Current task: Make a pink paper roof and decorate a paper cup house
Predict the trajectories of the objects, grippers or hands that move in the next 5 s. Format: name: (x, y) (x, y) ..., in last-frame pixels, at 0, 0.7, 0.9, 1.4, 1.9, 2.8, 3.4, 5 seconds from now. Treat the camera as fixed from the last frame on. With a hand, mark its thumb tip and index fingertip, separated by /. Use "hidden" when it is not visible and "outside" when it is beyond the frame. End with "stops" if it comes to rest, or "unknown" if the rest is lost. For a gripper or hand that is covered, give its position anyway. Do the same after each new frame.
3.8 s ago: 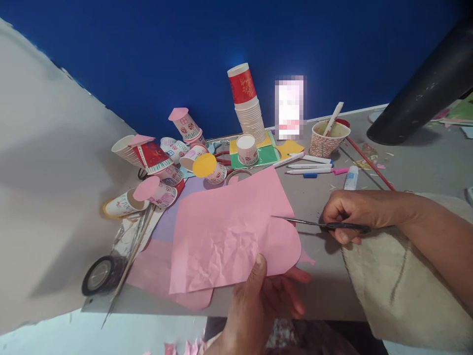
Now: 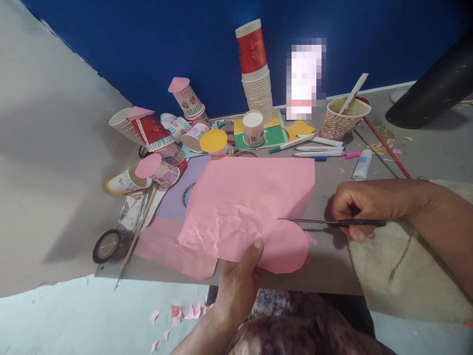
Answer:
black-handled scissors: (333, 223) (334, 229) (335, 230) (336, 231) (338, 234) (337, 234) (337, 237) (287, 192)
pink paper sheet: hidden (251, 211) (252, 211) (251, 214) (243, 213) (243, 208) (251, 200) hidden
right hand: (351, 246)/(360, 239) (349, 253)/(362, 244) (350, 256)/(363, 245) (351, 258)/(363, 245) (354, 261)/(363, 246) (353, 263)/(364, 246) (352, 262)/(365, 248) (321, 223)/(334, 224)

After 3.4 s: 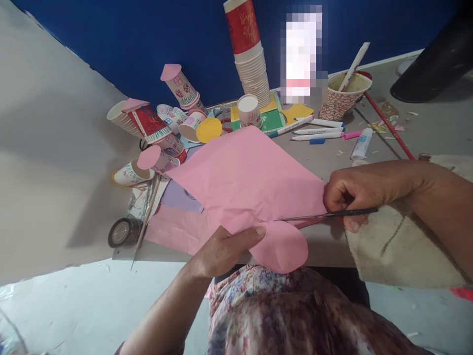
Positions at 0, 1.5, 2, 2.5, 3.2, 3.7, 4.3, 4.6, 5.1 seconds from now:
black-handled scissors: (331, 214) (283, 175) (297, 180) (313, 186) (310, 187) (310, 188) (310, 189) stops
pink paper sheet: (246, 182) hidden hidden (253, 140) (249, 147) (251, 145) (255, 145) (256, 147) (257, 149)
right hand: (343, 236)/(358, 223) (316, 202)/(329, 203) unknown

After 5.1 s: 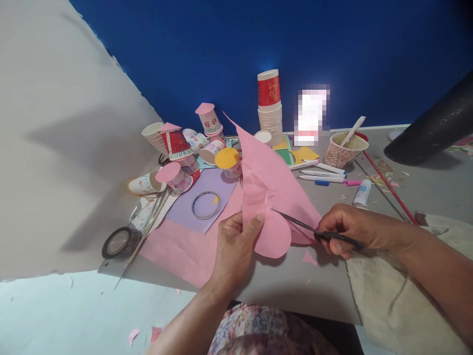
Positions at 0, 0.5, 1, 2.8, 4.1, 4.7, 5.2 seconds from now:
black-handled scissors: (316, 233) (317, 234) (317, 237) (319, 243) (314, 240) (308, 237) (307, 238)
pink paper sheet: (272, 185) (280, 190) (284, 193) (295, 213) stops
pink paper circle: hidden hidden hidden (269, 253) (266, 245) (260, 235) (259, 236)
left hand: (262, 213)/(263, 230) (264, 215)/(261, 236) (266, 220)/(261, 238) (271, 229)/(263, 245) (274, 229)/(266, 237) (262, 216)/(262, 227) (266, 216)/(266, 229)
right hand: (326, 253)/(329, 258) (324, 255)/(331, 260) (324, 257)/(336, 263) (325, 264)/(338, 266) (320, 263)/(329, 266) (319, 255)/(323, 264) (313, 259)/(321, 263)

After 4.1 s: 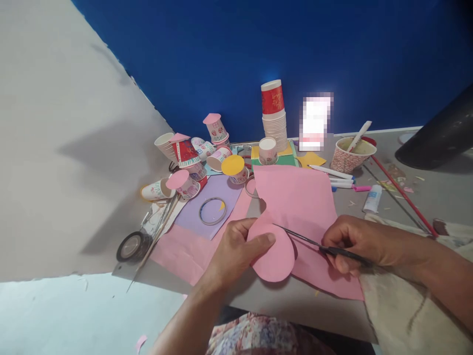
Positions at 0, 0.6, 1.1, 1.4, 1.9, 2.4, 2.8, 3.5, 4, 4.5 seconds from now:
black-handled scissors: (322, 248) (315, 244) (314, 245) (314, 245) (315, 245) (315, 247) (316, 249) (318, 253) stops
pink paper sheet: (302, 219) (300, 216) (300, 217) (302, 217) (302, 218) (304, 217) (305, 217) (303, 220) (303, 223) (314, 246)
pink paper circle: (272, 251) (266, 241) (264, 242) (266, 241) (266, 240) (266, 244) (268, 248) (265, 253) (264, 262) (260, 252)
left hand: (279, 235)/(272, 243) (267, 222)/(267, 233) (272, 222)/(272, 235) (273, 223)/(274, 236) (273, 226)/(274, 235) (274, 231)/(274, 238) (278, 237)/(281, 242) (277, 246)/(275, 251) (277, 253)/(270, 257) (269, 236)/(268, 251)
right hand: (328, 272)/(338, 275) (327, 263)/(333, 273) (321, 267)/(330, 272) (322, 267)/(331, 271) (324, 266)/(334, 273) (324, 269)/(337, 275) (322, 274)/(336, 279) (326, 278)/(339, 283) (326, 286)/(340, 289) (321, 275)/(332, 282)

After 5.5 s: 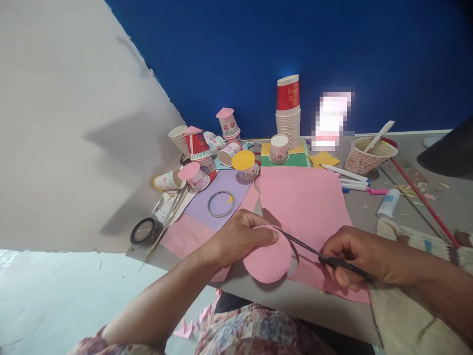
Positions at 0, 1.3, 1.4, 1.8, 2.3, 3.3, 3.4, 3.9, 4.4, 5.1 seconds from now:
black-handled scissors: (322, 257) (338, 214) (353, 212) (358, 191) (351, 189) (332, 199) (336, 200) (322, 209) stops
pink paper circle: (268, 254) (303, 240) (309, 226) (321, 206) (312, 200) (300, 200) (304, 205) (292, 199) (284, 196) (285, 196)
left hand: (283, 238)/(261, 251) (331, 220)/(283, 227) (336, 211)/(288, 216) (329, 215)/(312, 220) (315, 203)/(307, 212) (307, 197)/(298, 202) (312, 202)/(303, 206) (303, 184)/(294, 200) (286, 181)/(280, 167) (289, 186)/(290, 180)
right hand: (327, 282)/(345, 290) (347, 248)/(325, 235) (349, 244)/(330, 227) (327, 207)/(342, 208) (323, 200)/(334, 205) (313, 209)/(327, 221) (311, 211)/(329, 220) (321, 210)/(317, 236) (314, 212)/(318, 237) (316, 209)/(313, 236)

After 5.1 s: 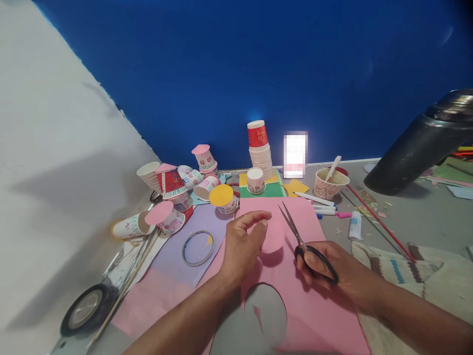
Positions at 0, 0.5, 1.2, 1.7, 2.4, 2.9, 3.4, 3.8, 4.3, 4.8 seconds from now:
left hand: (270, 223)/(271, 215) (278, 230)/(274, 215) (275, 233)/(275, 215) (274, 233)/(276, 217) (275, 233)/(275, 216) (268, 232)/(272, 212) (266, 232)/(272, 211) (265, 233)/(270, 207) (261, 233)/(260, 200) (263, 236)/(263, 202)
right hand: (299, 249)/(302, 276) (299, 248)/(299, 274) (297, 257)/(303, 280) (300, 259)/(304, 281) (300, 261)/(306, 281) (299, 261)/(306, 282) (299, 262)/(308, 282) (298, 264)/(309, 282) (296, 266)/(309, 278) (302, 263)/(311, 279)

